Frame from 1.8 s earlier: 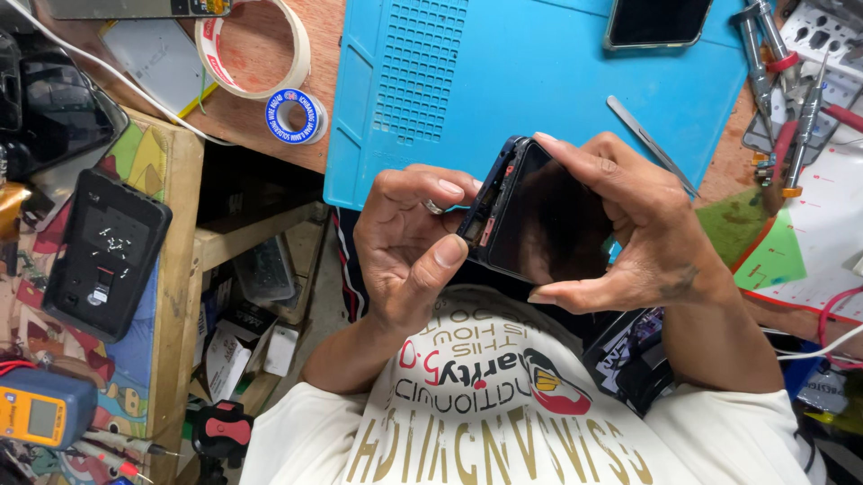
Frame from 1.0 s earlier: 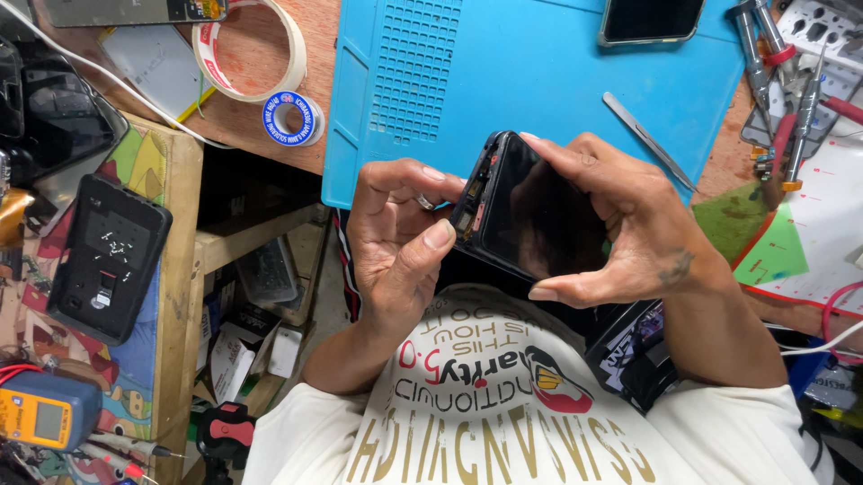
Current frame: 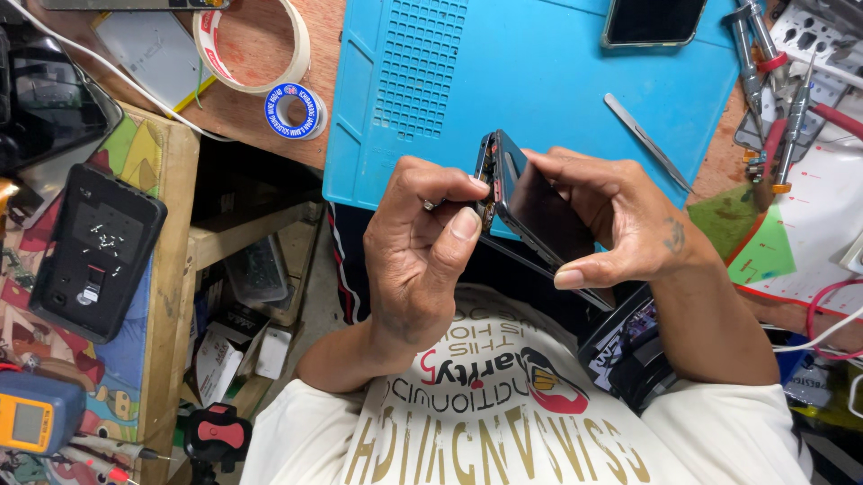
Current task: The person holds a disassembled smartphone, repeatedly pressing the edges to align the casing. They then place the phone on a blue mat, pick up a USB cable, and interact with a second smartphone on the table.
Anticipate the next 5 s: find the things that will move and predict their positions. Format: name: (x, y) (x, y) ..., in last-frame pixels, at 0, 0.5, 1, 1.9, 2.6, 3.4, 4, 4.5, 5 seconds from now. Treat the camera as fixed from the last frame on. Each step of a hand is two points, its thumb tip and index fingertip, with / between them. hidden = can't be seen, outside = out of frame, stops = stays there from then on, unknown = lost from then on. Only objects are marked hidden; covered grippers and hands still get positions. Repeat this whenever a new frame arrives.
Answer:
dark blue disassembled smartphone: (537, 212) (535, 208) (566, 217) (579, 214) (573, 223) (568, 238) (561, 233) (561, 238) (556, 203)
left hand: (466, 218)/(472, 204) (486, 225)/(480, 195) (508, 218)/(509, 186) (542, 218)/(526, 183) (557, 226)/(526, 180) (550, 244)/(514, 195) (549, 235)/(505, 181) (545, 240)/(503, 185) (525, 171)/(511, 142)
right hand: (564, 281)/(518, 164) (587, 285)/(521, 161) (628, 254)/(533, 191) (650, 246)/(558, 203) (626, 264)/(548, 225) (613, 284)/(531, 227) (612, 256)/(515, 211) (610, 270)/(526, 224) (636, 184)/(516, 208)

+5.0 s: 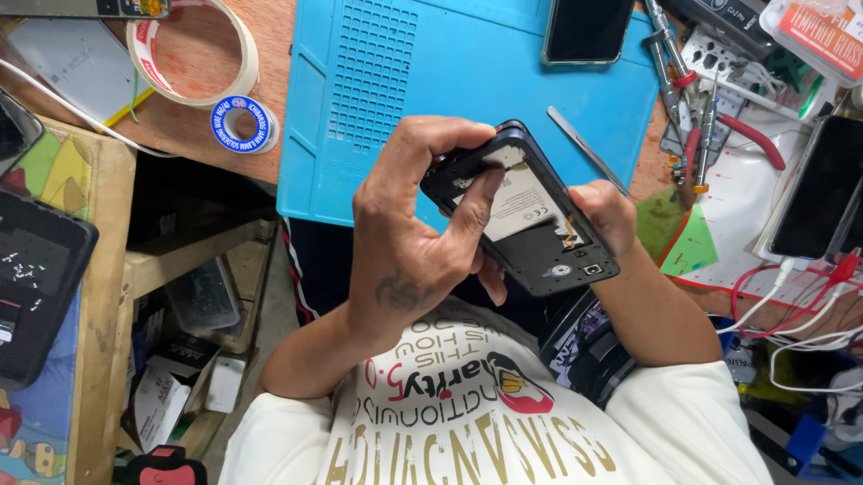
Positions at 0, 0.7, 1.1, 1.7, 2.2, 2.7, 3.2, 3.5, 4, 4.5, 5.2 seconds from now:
dark blue disassembled smartphone: (520, 209) (520, 214) (505, 201) (494, 206) (498, 189) (487, 183) (479, 176) (478, 180) (480, 189) (475, 183) (483, 201)
left hand: (493, 178)/(479, 150) (495, 168)/(480, 139) (510, 185)/(474, 134) (500, 193)/(466, 138) (494, 187)/(456, 121) (498, 177)/(448, 127) (487, 163)/(439, 119) (492, 170)/(443, 122) (487, 127)/(479, 121) (488, 155)/(476, 142) (494, 209)/(484, 184)
right hand: (588, 188)/(479, 215) (583, 186)/(495, 214) (564, 195)/(536, 208) (548, 215)/(508, 230) (573, 199)/(548, 200) (559, 188)/(527, 205) (541, 153)/(509, 144) (538, 156)/(508, 142) (529, 165)/(507, 146) (527, 169)/(519, 149) (498, 216)/(508, 185)

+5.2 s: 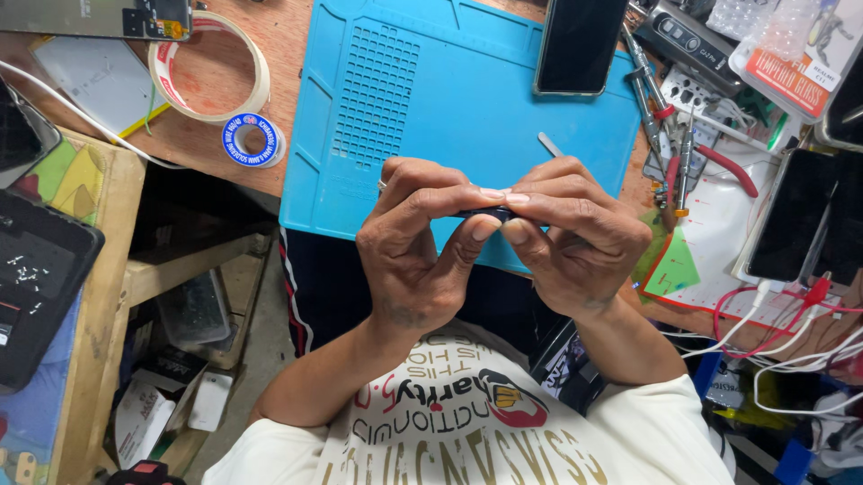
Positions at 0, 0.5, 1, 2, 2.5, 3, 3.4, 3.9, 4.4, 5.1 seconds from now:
dark blue disassembled smartphone: (491, 214) (496, 215) (503, 222) (488, 239) (503, 249) (481, 237) (464, 245) stops
left hand: (502, 221)/(492, 198) (504, 225)/(494, 199) (509, 229)/(499, 205) (494, 248)/(481, 220) (502, 254)/(491, 232) (470, 243)/(461, 220) (476, 256)/(459, 226) (484, 256)/(462, 231) (478, 257)/(460, 227) (487, 256)/(466, 232)
right hand: (504, 230)/(514, 201) (507, 227)/(518, 201) (511, 230)/(524, 212) (500, 240)/(512, 220) (509, 251)/(521, 234) (487, 244)/(500, 215) (478, 250)/(489, 225) (476, 251)/(486, 232) stops

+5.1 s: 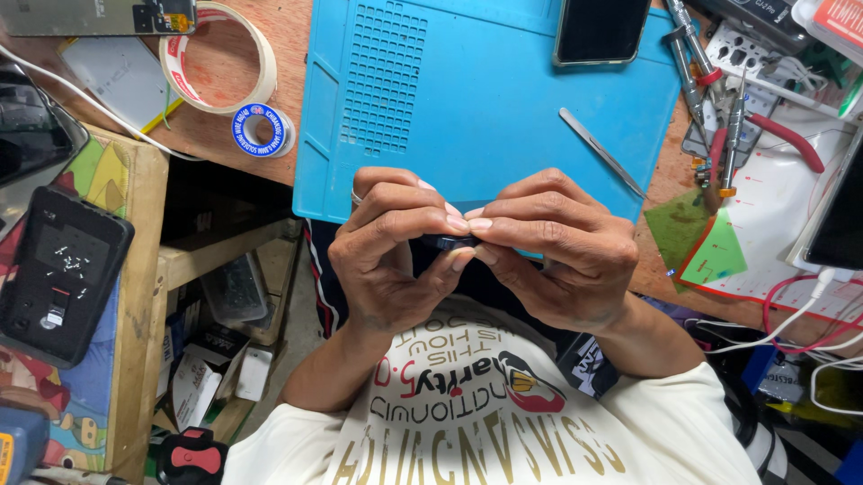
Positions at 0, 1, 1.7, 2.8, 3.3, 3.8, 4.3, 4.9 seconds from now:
dark blue disassembled smartphone: (458, 240) (452, 227) (446, 236) (482, 251) (481, 255) (477, 251) (470, 244) (475, 228)
left hand: (479, 247)/(457, 222) (455, 240)/(431, 216) (462, 241)/(441, 218) (465, 203)/(480, 179) (466, 207)/(471, 178) (463, 210)/(471, 186) (456, 205)/(465, 182) (457, 208)/(464, 179)
right hand: (474, 244)/(478, 223) (467, 241)/(471, 214) (460, 242)/(463, 218) (553, 191)/(530, 186) (543, 198)/(528, 194) (540, 200)/(524, 193) (531, 210)/(514, 196) (536, 196)/(521, 185)

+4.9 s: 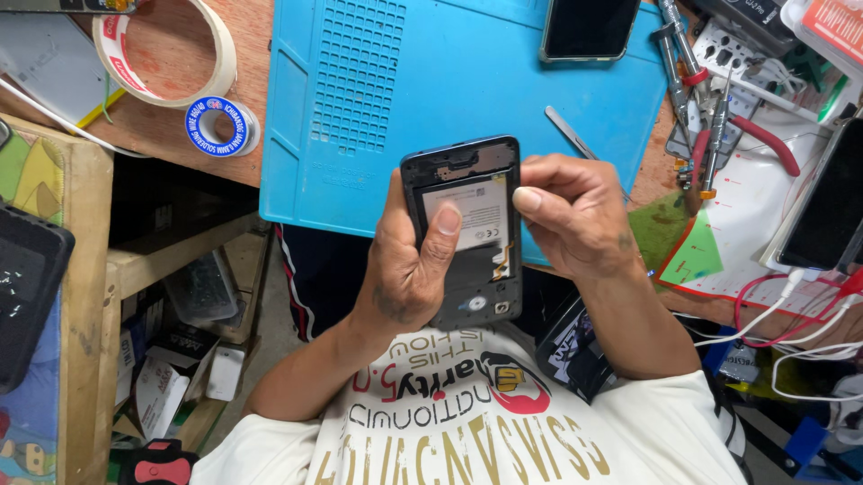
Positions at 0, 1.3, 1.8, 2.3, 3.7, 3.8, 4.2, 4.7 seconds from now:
left hand: (447, 213)/(453, 180) (473, 241)/(452, 214) (457, 235)/(437, 205) (461, 243)/(433, 217) (455, 240)/(424, 218) (456, 242)/(425, 220) (457, 235)/(423, 212) (453, 242)/(419, 214)
right hand: (529, 197)/(513, 184) (474, 228)/(466, 206) (476, 231)/(477, 193) (478, 234)/(478, 213) (479, 234)/(487, 214) (478, 234)/(486, 214) (486, 236)/(501, 202) (505, 244)/(518, 213)

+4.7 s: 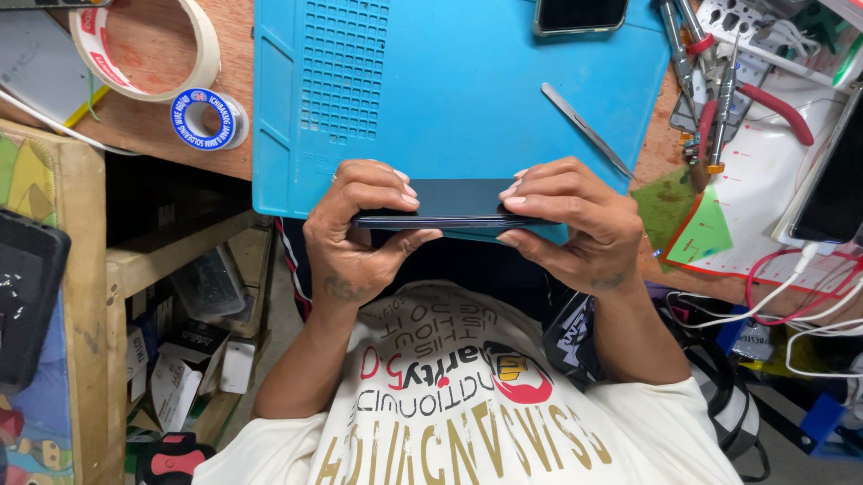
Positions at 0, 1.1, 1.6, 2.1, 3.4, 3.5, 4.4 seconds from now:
dark blue disassembled smartphone: (458, 207) (437, 203) (435, 204) (455, 210) (494, 159) (504, 163) (509, 164)
left hand: (447, 233)/(411, 205) (412, 224)/(394, 198) (424, 227)/(398, 209) (432, 241)/(396, 199) (441, 68)/outside (458, 69)/outside (456, 68)/outside
right hand: (501, 234)/(513, 202) (457, 218)/(463, 199) (446, 223)/(449, 209) (485, 226)/(493, 191) (487, 311)/(540, 206) (492, 314)/(556, 199) (520, 312)/(567, 203)

